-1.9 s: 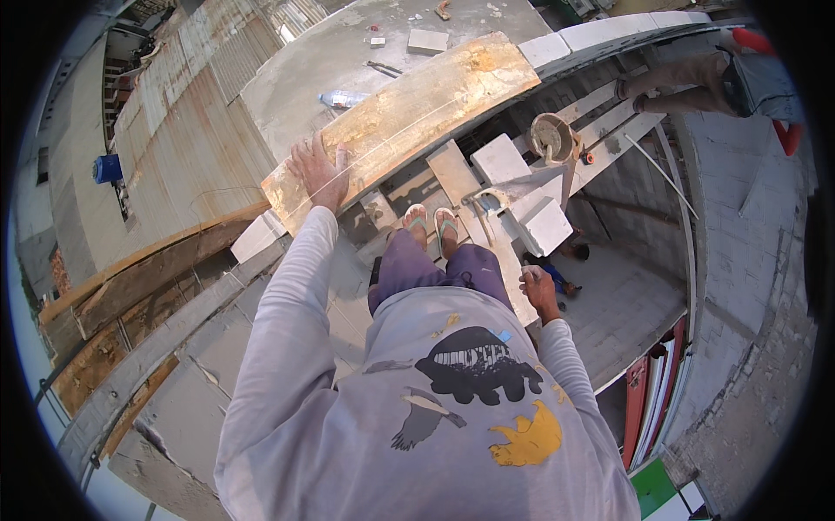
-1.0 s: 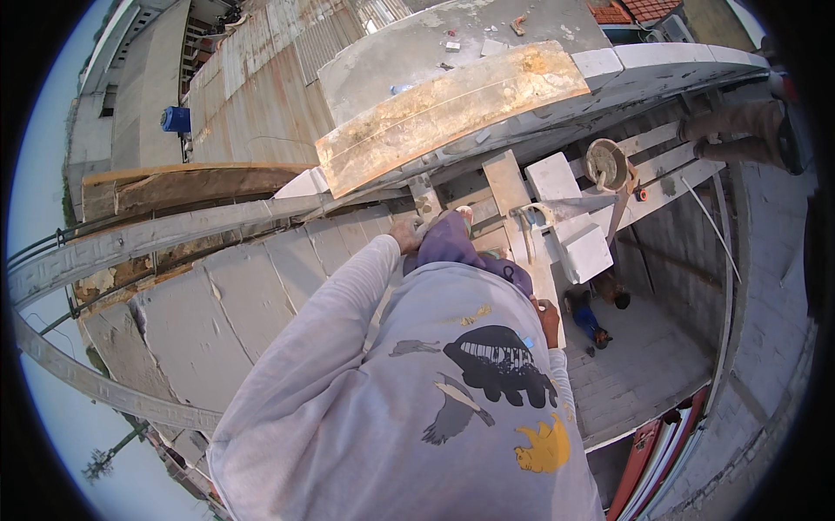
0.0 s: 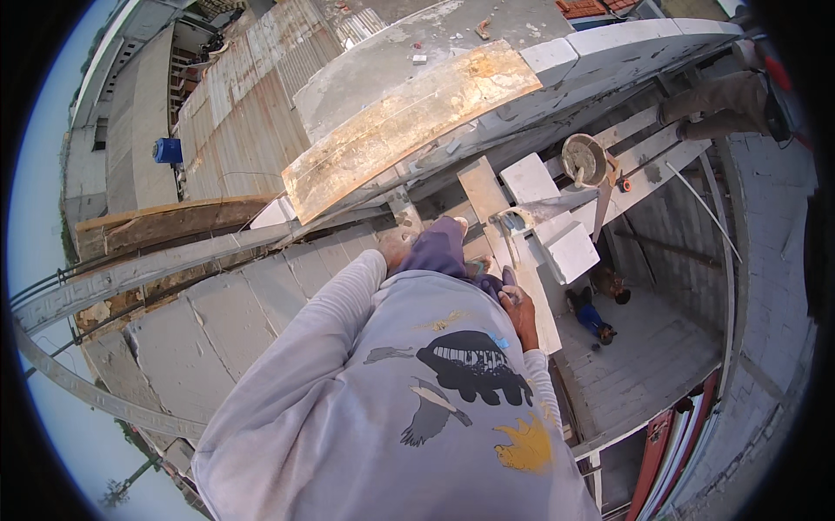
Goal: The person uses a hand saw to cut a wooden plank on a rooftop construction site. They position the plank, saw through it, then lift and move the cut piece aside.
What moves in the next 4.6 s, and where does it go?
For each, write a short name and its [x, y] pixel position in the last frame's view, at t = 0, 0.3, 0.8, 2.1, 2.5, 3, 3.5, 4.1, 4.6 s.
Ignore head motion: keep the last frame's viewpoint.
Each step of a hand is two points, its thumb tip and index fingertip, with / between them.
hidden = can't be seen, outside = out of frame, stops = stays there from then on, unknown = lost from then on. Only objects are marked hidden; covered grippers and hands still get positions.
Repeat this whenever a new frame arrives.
white cut concrete block: [570, 251] [570, 251] [570, 251] [577, 248] [580, 247] [589, 241] [581, 215] stops
left hand: [416, 235]/[412, 234] [411, 219]/[409, 218] [431, 232]/[427, 211] [487, 195]/[487, 169] [495, 193]/[492, 168] unknown
right hand: [502, 294]/[505, 291] [520, 287]/[518, 285] [546, 278]/[543, 284] [573, 263]/[574, 273] [577, 263]/[580, 274] [593, 254]/[605, 268] [563, 222]/[595, 231] stops

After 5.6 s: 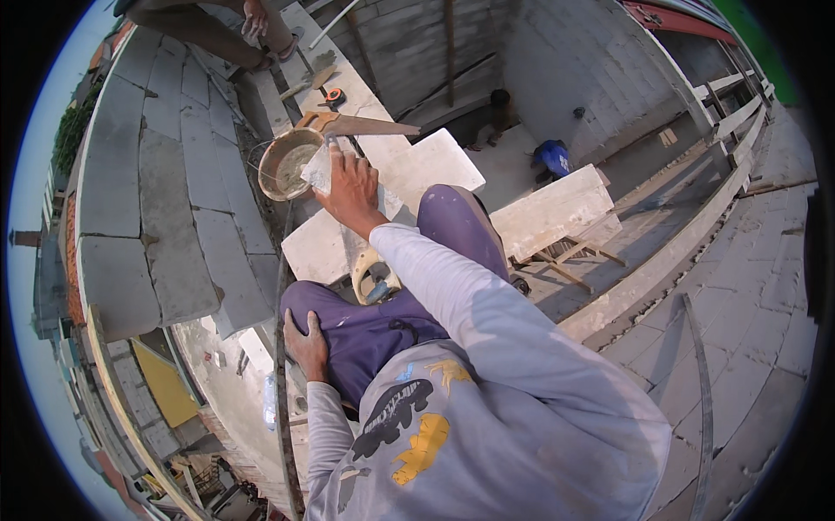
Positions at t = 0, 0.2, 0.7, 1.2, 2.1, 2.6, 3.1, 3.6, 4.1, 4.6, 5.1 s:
white cut concrete block: [322, 171] [322, 171] [329, 174] [338, 180] [334, 183] [228, 268] [189, 338] hidden hidden hidden hidden
left hand: [311, 314]/[286, 310] [309, 313]/[285, 309] [307, 310]/[284, 307] [308, 308]/[284, 307] [282, 281]/[288, 265] [240, 379]/[190, 326] [246, 394]/[200, 371] outside/[139, 518] outside outside outside
right hand: [319, 192]/[336, 145] [321, 194]/[338, 144] [332, 207]/[347, 155] [349, 216]/[360, 161] [379, 159]/[367, 158] [281, 179]/[259, 183] [199, 307]/[177, 252] unknown

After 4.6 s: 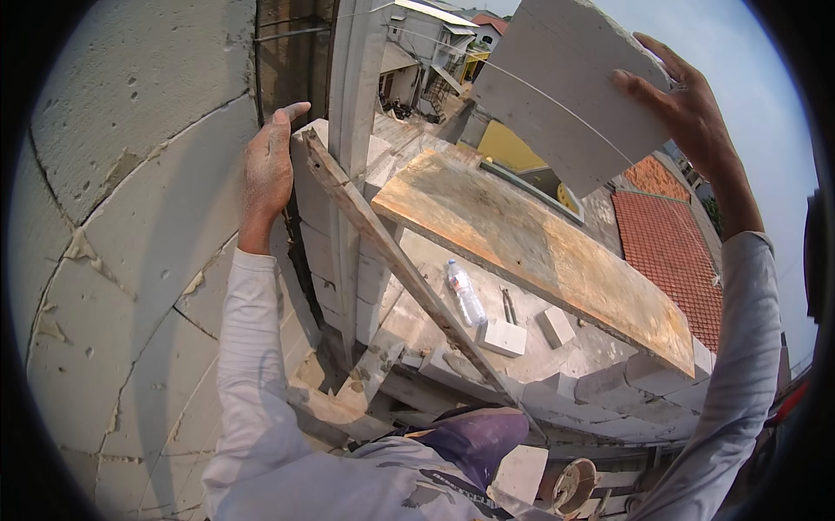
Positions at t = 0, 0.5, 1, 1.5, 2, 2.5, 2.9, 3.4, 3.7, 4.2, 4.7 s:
white cut concrete block: [574, 89] [492, 84] [439, 94] [414, 93] [441, 105] [460, 111] [469, 124] [467, 131] stops
left hand: [282, 109]/[305, 108] [285, 117]/[320, 112] [281, 127]/[311, 105] [283, 127]/[310, 114] [293, 126]/[323, 125] [298, 128]/[325, 125] [306, 127]/[327, 125] [297, 126]/[323, 126] [292, 126]/[323, 129] [322, 63]/[325, 53] [371, 89]/[372, 55]
right hand: [621, 80]/[631, 42] [529, 55]/[539, 25] [440, 40]/[456, 20] [421, 36]/[436, 14] [456, 46]/[457, 24] [493, 64]/[501, 37] [524, 81]/[514, 46] [511, 89]/[509, 56] [515, 98]/[517, 57] [521, 97]/[530, 75] [533, 104]/[534, 76]

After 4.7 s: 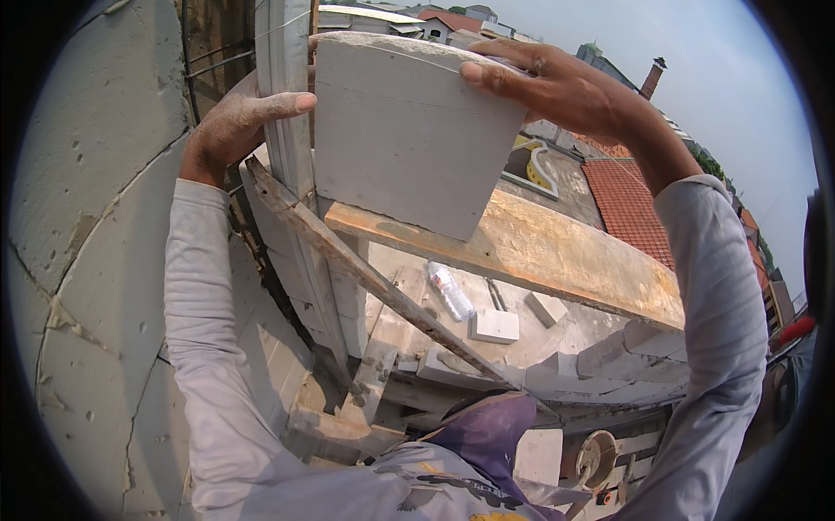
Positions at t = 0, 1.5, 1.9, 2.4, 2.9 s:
left hand: [303, 104]/[305, 69] [291, 92]/[312, 70] [295, 84]/[313, 60] [290, 90]/[316, 46] [290, 89]/[317, 41]
right hand: [470, 86]/[472, 58] [453, 213]/[514, 131] [452, 210]/[516, 130] stops

